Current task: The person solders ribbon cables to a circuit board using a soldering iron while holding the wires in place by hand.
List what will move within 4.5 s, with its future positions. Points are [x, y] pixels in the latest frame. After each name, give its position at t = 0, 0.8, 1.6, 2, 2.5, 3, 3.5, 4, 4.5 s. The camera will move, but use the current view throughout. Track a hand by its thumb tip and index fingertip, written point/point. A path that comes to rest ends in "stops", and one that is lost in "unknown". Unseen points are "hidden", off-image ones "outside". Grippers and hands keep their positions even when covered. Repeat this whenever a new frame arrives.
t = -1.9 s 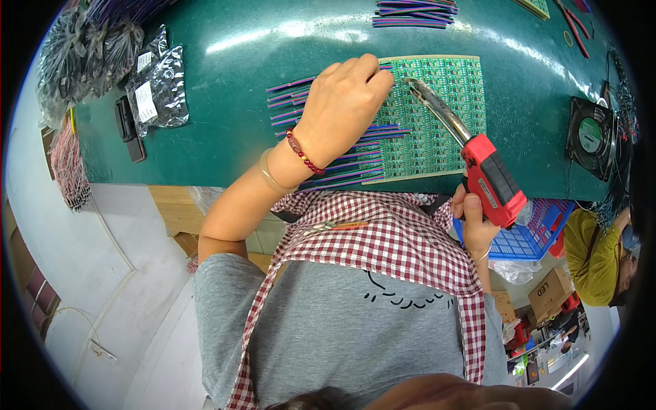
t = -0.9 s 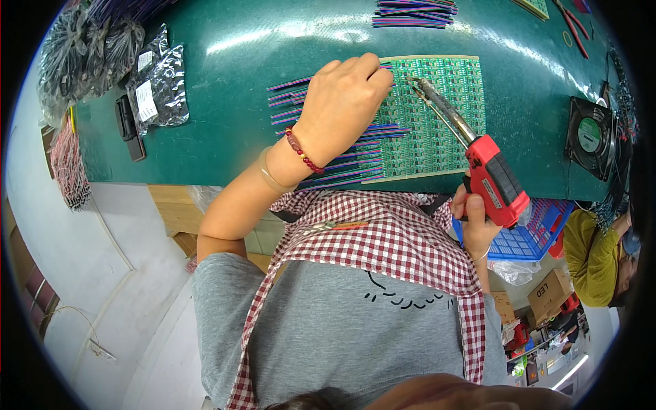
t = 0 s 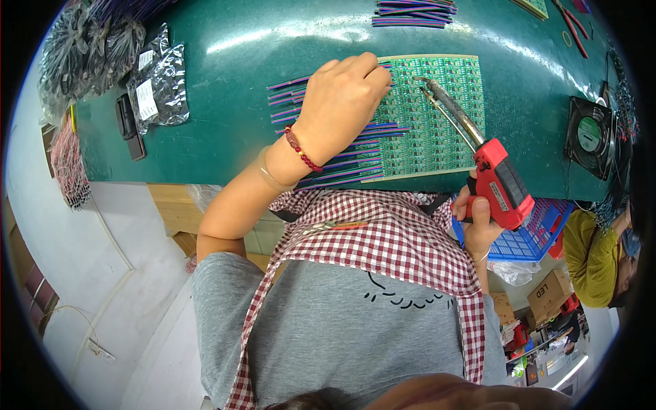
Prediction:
red soldering gun: [491, 160] [514, 161] [584, 303] [589, 350] [528, 174] [515, 164] [486, 158] [475, 156] [479, 163]
purple-blue ribbon cable: [301, 94] [301, 94] [336, 89] hidden hidden hidden hidden hidden hidden
purple-blue ribbon cable: hidden hidden [398, 127] [395, 118] [393, 113] [393, 106] [307, 98] stops
left hand: [386, 88]/[382, 86] [386, 87]/[382, 85] [381, 129]/[386, 119] [380, 121]/[379, 116] [384, 116]/[378, 111] [386, 112]/[386, 107] [388, 93]/[386, 87] stops
right hand: [475, 199]/[474, 170] [502, 198]/[494, 170] [602, 323]/[614, 298] [595, 320]/[609, 285] [522, 215]/[509, 179] [507, 203]/[492, 172] [476, 200]/[472, 170] [463, 192]/[459, 185] [462, 202]/[459, 185]

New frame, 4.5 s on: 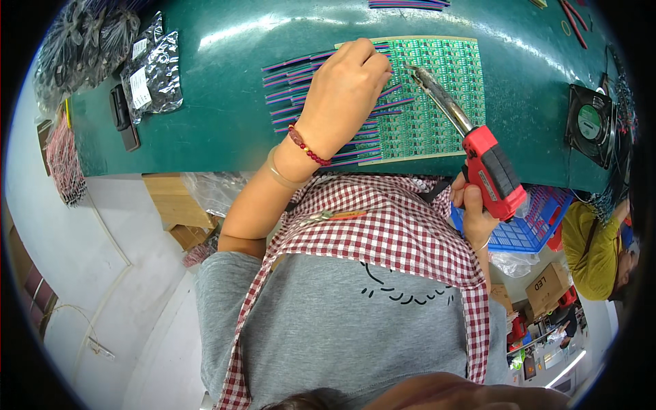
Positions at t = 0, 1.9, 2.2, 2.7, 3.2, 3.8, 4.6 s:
red soldering gun: [480, 147] [473, 150] [476, 152] [495, 151] [486, 154] [472, 152] [475, 159]
purple-blue ribbon cable: [386, 92] [386, 92] [386, 92] [395, 87] [393, 82] stops
right hand: [463, 186]/[460, 169] [458, 186]/[455, 178] [462, 190]/[465, 162] [477, 190]/[477, 160] [472, 193]/[469, 164] [458, 188]/[458, 168] [462, 197]/[461, 171]

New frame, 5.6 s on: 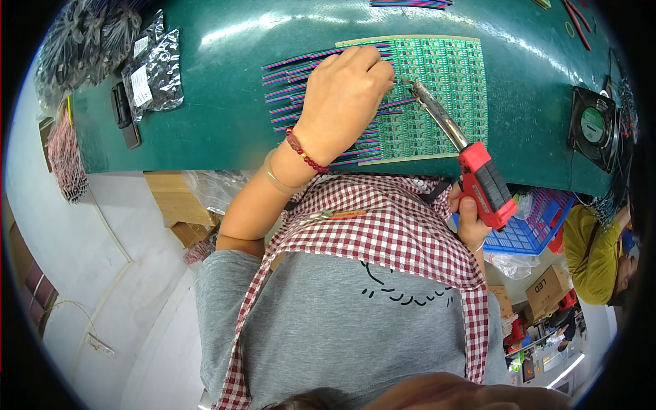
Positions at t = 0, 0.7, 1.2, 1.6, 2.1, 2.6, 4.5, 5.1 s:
red soldering gun: [475, 162] [470, 165] [479, 167] [499, 166] [499, 172] [477, 164] [473, 171] [477, 171]
purple-blue ribbon cable: [392, 104] [392, 104] [392, 104] [403, 97] [405, 89] [397, 93] stops
left hand: [387, 84]/[383, 79] [388, 83]/[383, 80] [386, 84]/[383, 80] [392, 100]/[388, 96] [389, 93]/[389, 89] [378, 95]/[385, 90] stops
right hand: [464, 200]/[458, 181] [458, 199]/[455, 183] [459, 204]/[459, 179] [481, 202]/[482, 169] [485, 209]/[481, 174] [466, 200]/[458, 180] [453, 203]/[453, 192] [459, 206]/[459, 188]

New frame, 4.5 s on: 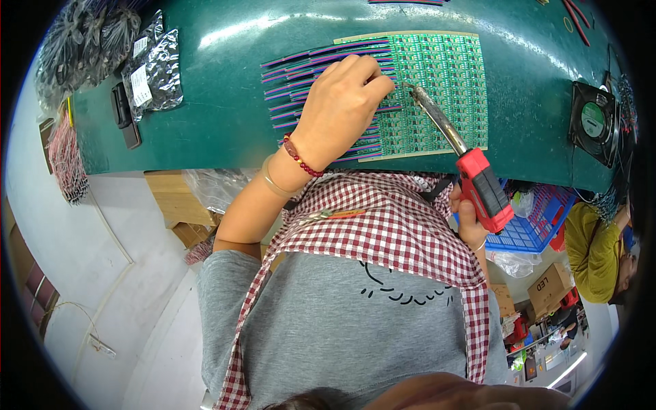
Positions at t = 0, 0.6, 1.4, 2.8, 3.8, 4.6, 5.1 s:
red soldering gun: [474, 167] [478, 167] [472, 167] [478, 174] [494, 144] [503, 149] [487, 158]
purple-blue ribbon cable: [386, 110] [386, 110] [386, 110] hidden hidden hidden [393, 88]
left hand: [380, 92]/[385, 87] [382, 92]/[383, 87] [380, 93]/[383, 87] [390, 92]/[391, 88] [376, 112]/[372, 109] [371, 104]/[366, 102] [385, 97]/[386, 92]
right hand: [454, 199]/[454, 189] [460, 203]/[460, 185] [458, 202]/[456, 184] [455, 202]/[457, 192] [485, 179]/[477, 157] [491, 192]/[477, 152] [473, 197]/[469, 164]

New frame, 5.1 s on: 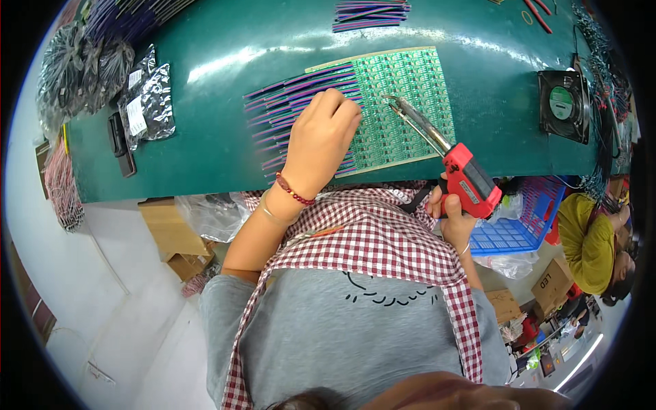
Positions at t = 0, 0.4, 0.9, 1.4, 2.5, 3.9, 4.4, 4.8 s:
red soldering gun: [459, 162] [457, 169] [447, 173] [453, 175] [444, 179] stops
right hand: [449, 199]/[444, 171] [448, 203]/[441, 176] [436, 205]/[433, 183] [436, 209]/[430, 198] [427, 210]/[428, 201] [429, 208]/[434, 192] stops

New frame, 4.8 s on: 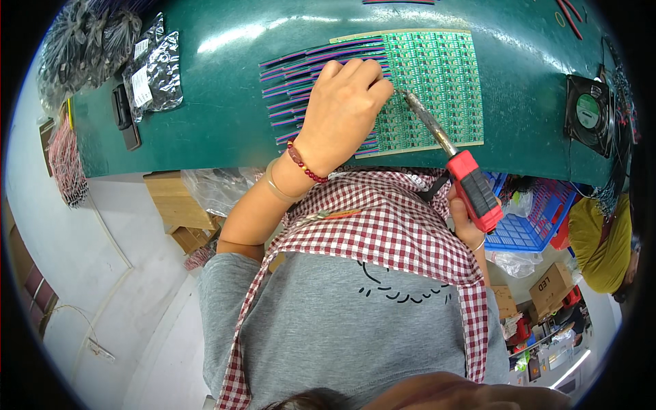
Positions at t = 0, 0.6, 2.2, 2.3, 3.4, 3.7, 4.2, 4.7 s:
red soldering gun: [463, 169] [463, 170] [610, 225] [608, 193] [584, 177] [528, 120] [481, 118] [505, 183]
right hand: [447, 199]/[453, 183] [447, 199]/[451, 185] [597, 227]/[595, 214] [595, 193]/[588, 188] [559, 191]/[551, 171] [499, 155]/[484, 139] [453, 159]/[463, 125] [485, 210]/[481, 180]

